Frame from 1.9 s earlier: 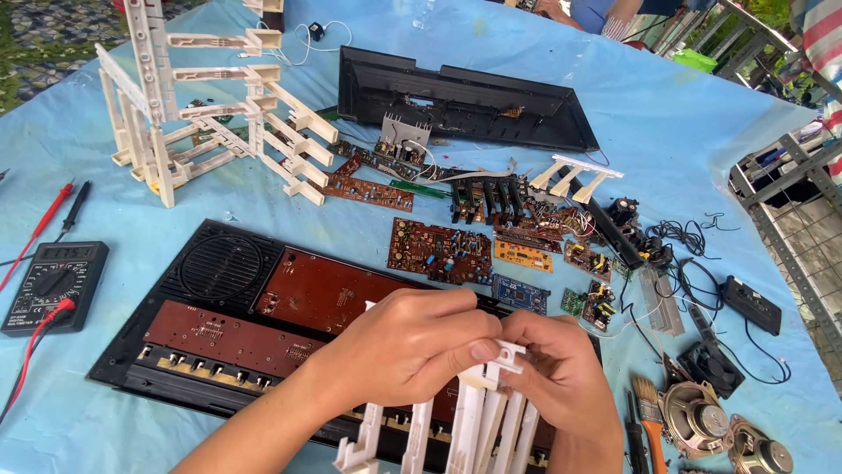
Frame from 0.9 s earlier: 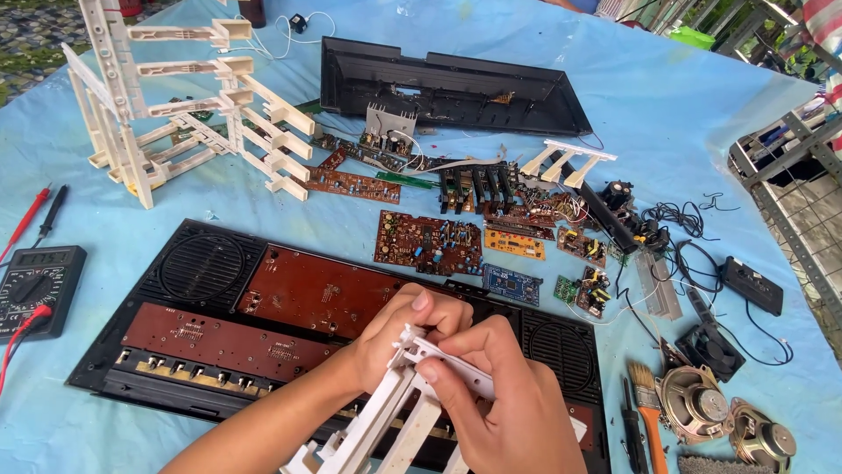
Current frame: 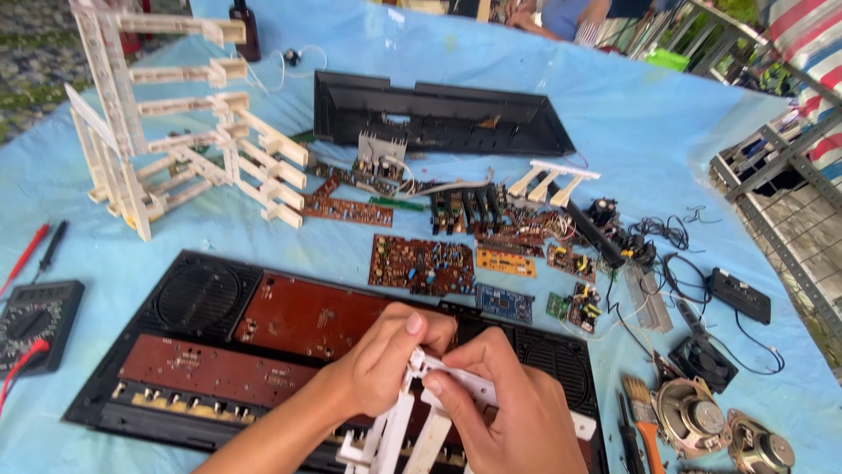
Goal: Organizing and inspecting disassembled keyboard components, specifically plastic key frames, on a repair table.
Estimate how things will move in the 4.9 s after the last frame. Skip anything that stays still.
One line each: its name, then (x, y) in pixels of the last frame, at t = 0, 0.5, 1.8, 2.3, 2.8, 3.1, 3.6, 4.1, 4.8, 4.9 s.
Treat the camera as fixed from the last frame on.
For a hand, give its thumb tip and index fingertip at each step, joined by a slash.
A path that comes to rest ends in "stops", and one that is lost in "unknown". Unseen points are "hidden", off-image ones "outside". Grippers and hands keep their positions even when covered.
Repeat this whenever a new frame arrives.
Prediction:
white plastic three-key frame with wide keys: (387, 424) (398, 415) (227, 313) (256, 305) (252, 310) (296, 321) (336, 214) (343, 204) (277, 177) (281, 197)
white plastic three-key frame with cream keys: (447, 421) (460, 407) hidden hidden hidden (579, 364) (596, 253) (589, 249) (638, 267) (625, 268)
left hand: (419, 316)/(413, 367) (433, 319)/(428, 362) (221, 194)/(271, 268) (250, 198)/(294, 270) (245, 194)/(292, 269) (274, 192)/(315, 259) (271, 182)/(299, 205) (293, 194)/(320, 195) (283, 199)/(282, 179) (282, 198)/(292, 183)

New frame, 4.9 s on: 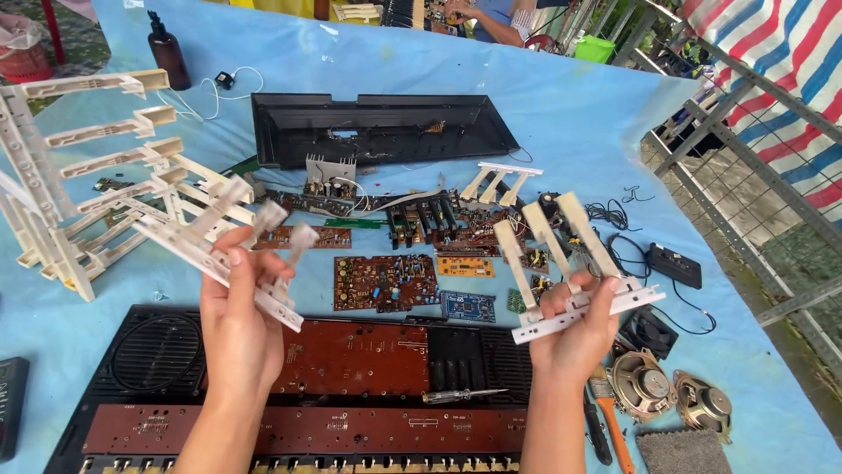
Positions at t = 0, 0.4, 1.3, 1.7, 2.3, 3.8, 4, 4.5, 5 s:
white plastic three-key frame with wide keys: (234, 250) (123, 259) (313, 248) (324, 275) (389, 301) (357, 306) (360, 272) (309, 326) (347, 288)
white plastic three-key frame with cream keys: (568, 270) (661, 305) (512, 275) (484, 295) (432, 310) (522, 247) (474, 214) (431, 191) (415, 194)
left hand: (235, 253)/(243, 234) (185, 316)/(200, 283) (289, 276)/(307, 318) (288, 262)/(308, 315) (352, 296)/(362, 350) (338, 324)/(353, 317) (323, 300)/(340, 289) (300, 355)/(318, 339) (338, 336)/(345, 305)
right hand: (616, 282)/(597, 275) (674, 349)/(647, 340) (603, 286)/(573, 266) (560, 275)/(529, 283) (467, 282)/(450, 299) (553, 262)/(545, 255) (513, 223)/(513, 228) (467, 173)/(469, 180) (448, 216)/(424, 228)

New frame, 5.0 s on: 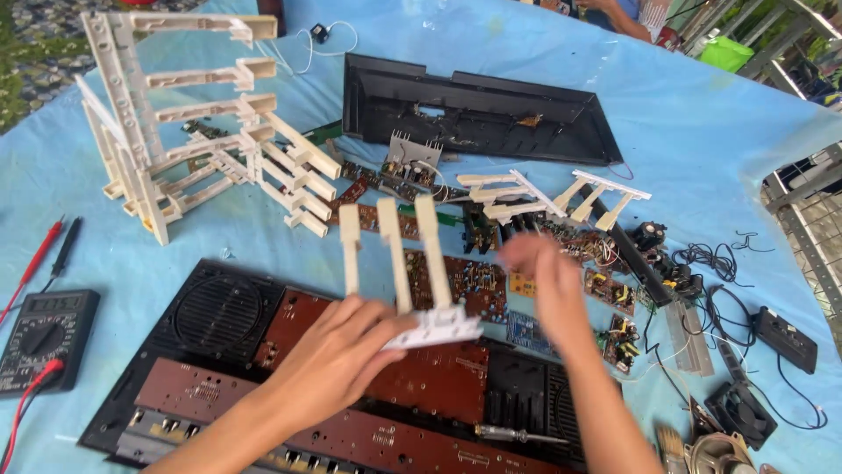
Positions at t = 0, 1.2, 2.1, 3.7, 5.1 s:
white plastic three-key frame with wide keys: (405, 283) (570, 210) stops
left hand: (400, 355)/(415, 323) outside (185, 388)/(174, 356) (157, 403)/(152, 381) (166, 394)/(169, 371)
right hand: (547, 242)/(509, 244) (596, 322)/(592, 297) (558, 453)/(546, 433) (524, 450)/(528, 453) unknown

